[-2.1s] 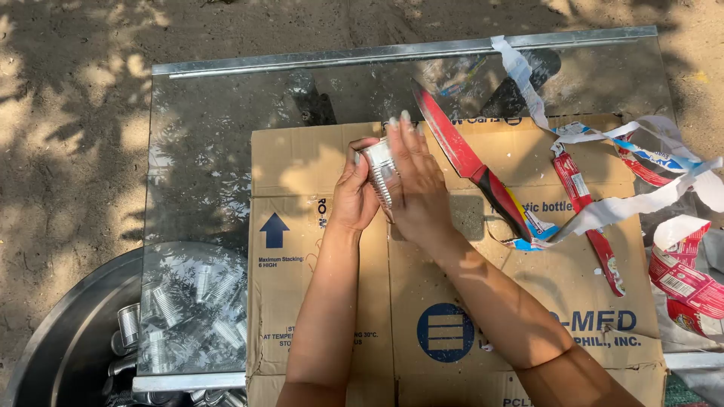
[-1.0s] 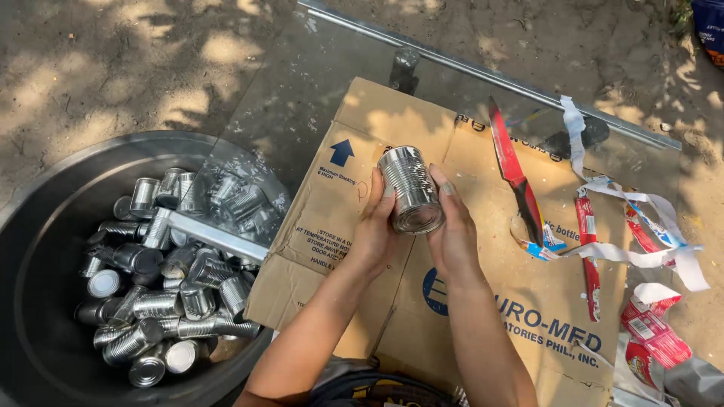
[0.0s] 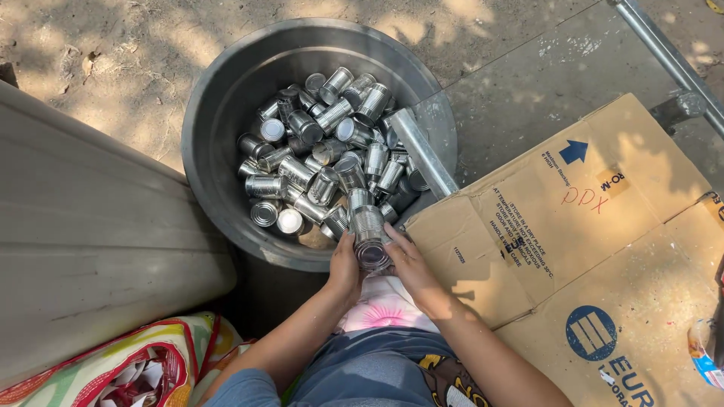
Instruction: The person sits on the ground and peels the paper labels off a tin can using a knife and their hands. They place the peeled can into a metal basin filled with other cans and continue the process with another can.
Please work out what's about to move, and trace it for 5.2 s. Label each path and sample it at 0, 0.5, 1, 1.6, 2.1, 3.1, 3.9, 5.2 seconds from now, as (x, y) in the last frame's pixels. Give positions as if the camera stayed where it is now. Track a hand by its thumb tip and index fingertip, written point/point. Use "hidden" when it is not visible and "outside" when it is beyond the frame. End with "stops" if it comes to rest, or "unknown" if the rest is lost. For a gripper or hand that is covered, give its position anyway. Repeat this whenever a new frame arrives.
bare silver tin can: (370, 237) (318, 150) (318, 150) hidden hidden hidden hidden hidden
tin can with blue label: hidden hidden hidden hidden hidden hidden outside (720, 298)
left hand: (352, 230)/(345, 226) (319, 217)/(305, 204) (539, 300)/(572, 264) outside outside outside outside (687, 290)/(711, 267)
right hand: (384, 243)/(384, 223) (403, 254)/(397, 229) (518, 329)/(511, 309) outside outside outside outside (713, 336)/outside

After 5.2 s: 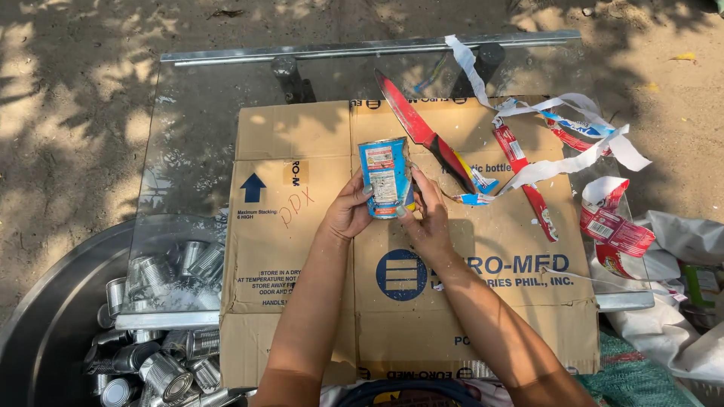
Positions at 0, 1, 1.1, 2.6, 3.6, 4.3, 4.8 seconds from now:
tin can with blue label: (387, 177) (379, 180) (376, 175) (399, 213) (401, 212) (399, 215) (389, 227)
left hand: (372, 193)/(376, 158) (377, 209)/(369, 162) (381, 209)/(369, 164) (398, 234)/(391, 161) (410, 237)/(386, 170) (414, 235)/(382, 168) (387, 230)/(372, 177)
right hand: (400, 208)/(416, 169) (406, 205)/(408, 175) (399, 209)/(407, 177) (409, 209)/(423, 187) (423, 200)/(427, 194) (433, 198)/(432, 193) (418, 214)/(418, 208)

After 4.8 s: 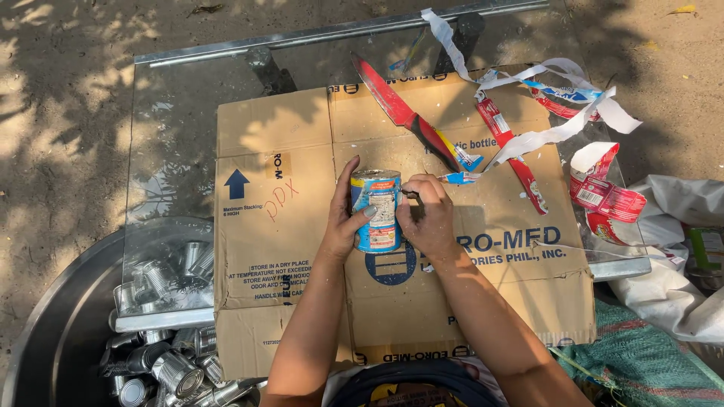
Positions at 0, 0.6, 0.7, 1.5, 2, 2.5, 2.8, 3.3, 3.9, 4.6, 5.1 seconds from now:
left hand: (374, 213)/(357, 161) (377, 213)/(361, 165) (378, 214)/(362, 166) (381, 212)/(363, 165) (380, 215)/(365, 169) (378, 214)/(363, 168) (380, 215)/(365, 168) (376, 216)/(364, 167) (373, 217)/(364, 166) (382, 217)/(359, 171) (351, 206)/(366, 171)

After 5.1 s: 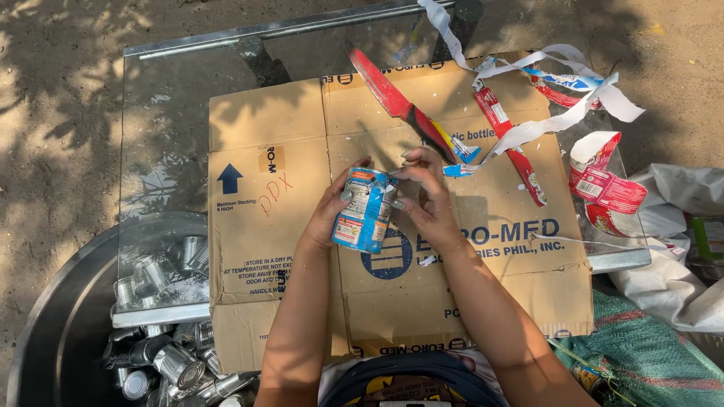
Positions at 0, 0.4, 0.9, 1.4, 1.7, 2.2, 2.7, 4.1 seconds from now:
tin can with blue label: (364, 210) (361, 199) (357, 183) (359, 185) (361, 186) (362, 184) (360, 183) (350, 174)
left hand: (349, 197)/(364, 162) (287, 174)/(355, 158) (362, 217)/(354, 182) (373, 216)/(360, 174) (369, 220)/(360, 182) (373, 215)/(364, 179) (371, 216)/(361, 180) (355, 206)/(344, 174)
right hand: (394, 196)/(395, 175) (387, 188)/(382, 171) (389, 188)/(396, 174) (398, 181)/(397, 185) (396, 183)/(396, 191) (391, 184)/(395, 184) (397, 184)/(400, 188) (408, 187)/(407, 201)

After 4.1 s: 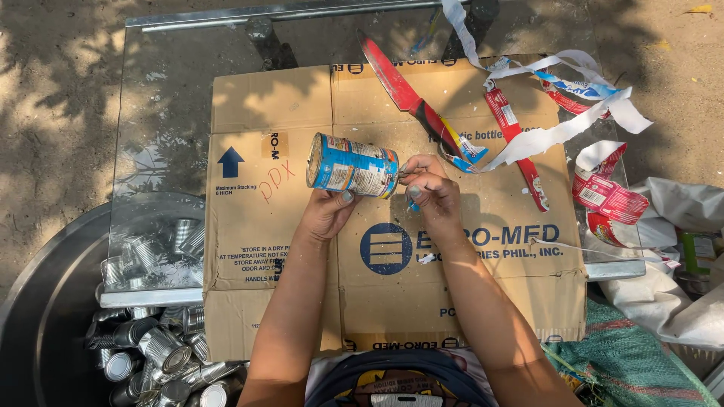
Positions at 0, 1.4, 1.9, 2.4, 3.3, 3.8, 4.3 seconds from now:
tin can with blue label: (353, 166) (374, 204) (373, 208) stops
left hand: (355, 199)/(346, 165) (351, 215)/(369, 188) (361, 229)/(370, 188) (359, 230)/(368, 187) (360, 235)/(370, 185) stops
right hand: (413, 184)/(410, 198) (393, 197)/(404, 175) (388, 200)/(398, 179) (390, 200)/(397, 181) (389, 197)/(396, 185) (392, 196)/(397, 186) (392, 196)/(401, 189)

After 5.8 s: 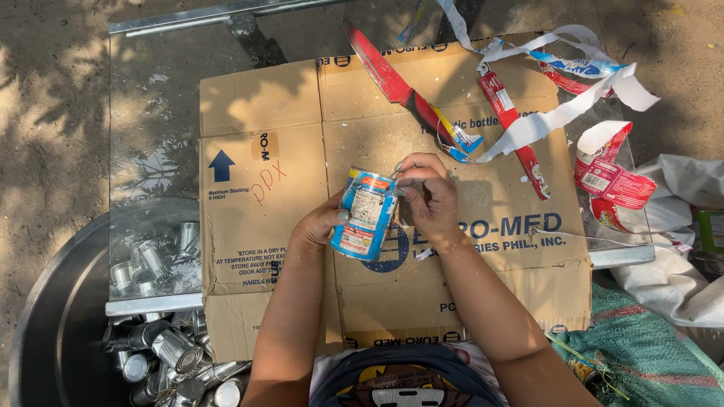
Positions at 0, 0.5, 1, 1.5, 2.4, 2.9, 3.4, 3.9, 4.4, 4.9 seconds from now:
left hand: (343, 225)/(370, 194) (343, 214)/(368, 190) (342, 220)/(367, 193) (339, 217)/(363, 191) (337, 203)/(368, 184) (336, 201)/(364, 180) (338, 195)/(355, 182) (335, 181)/(375, 165) (348, 213)/(356, 174) (361, 227)/(363, 171)
right hand: (403, 183)/(399, 183) (409, 183)/(407, 186) (404, 187)/(405, 190) (398, 195)/(401, 196) (397, 192)/(394, 193) (391, 195)/(389, 196) (394, 188)/(390, 187) (400, 188)/(397, 192) (411, 200)/(404, 167) (401, 180)/(405, 188)

